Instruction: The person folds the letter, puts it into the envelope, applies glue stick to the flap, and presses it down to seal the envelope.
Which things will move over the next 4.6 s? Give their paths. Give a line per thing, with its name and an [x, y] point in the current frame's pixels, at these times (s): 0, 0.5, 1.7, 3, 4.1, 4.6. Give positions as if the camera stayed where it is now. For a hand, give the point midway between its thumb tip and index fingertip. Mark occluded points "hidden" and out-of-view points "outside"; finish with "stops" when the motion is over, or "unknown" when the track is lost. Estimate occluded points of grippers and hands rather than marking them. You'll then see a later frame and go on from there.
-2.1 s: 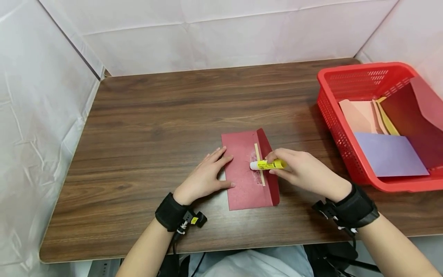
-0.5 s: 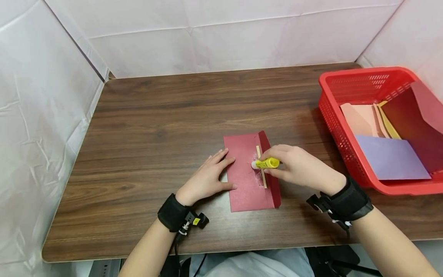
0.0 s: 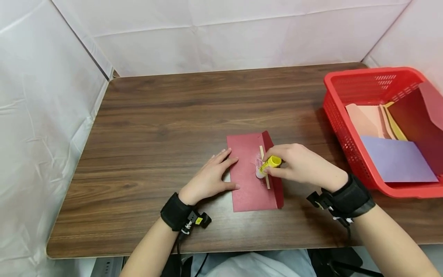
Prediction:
yellow and white glue stick: [269, 165] [264, 143] [272, 165] [277, 139] [276, 159] [273, 152]
right hand: [266, 167] [262, 145] [273, 167] [283, 138] [278, 159] [275, 153]

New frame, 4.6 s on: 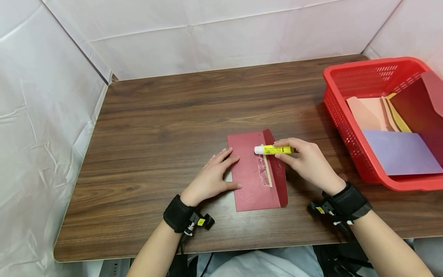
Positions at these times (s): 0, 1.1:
yellow and white glue stick: [273, 150] [281, 130]
right hand: [276, 151] [287, 129]

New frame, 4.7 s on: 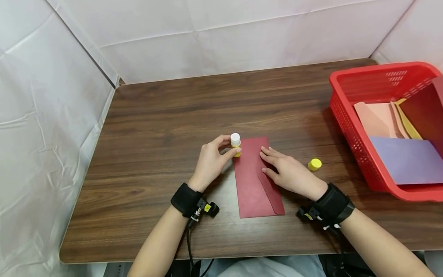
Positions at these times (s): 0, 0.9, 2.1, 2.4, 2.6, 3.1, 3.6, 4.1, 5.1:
right hand: [262, 161] [262, 175] [268, 184] [269, 166] [269, 163] [273, 176] [277, 190] [266, 171] [270, 183]

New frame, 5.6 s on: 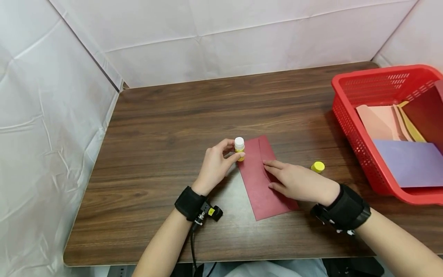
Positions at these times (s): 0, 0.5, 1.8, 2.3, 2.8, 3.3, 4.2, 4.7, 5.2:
dark red envelope: [267, 177] [267, 177] [262, 180] [268, 176] [261, 181] [253, 187] stops
right hand: [268, 175] [262, 161] [271, 188] [264, 167] [267, 181] [264, 190] [265, 165] [266, 165] [265, 174]

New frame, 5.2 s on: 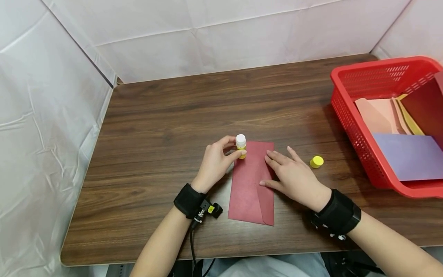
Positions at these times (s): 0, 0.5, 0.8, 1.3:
right hand: [263, 170] [261, 185] [261, 190] [261, 194]

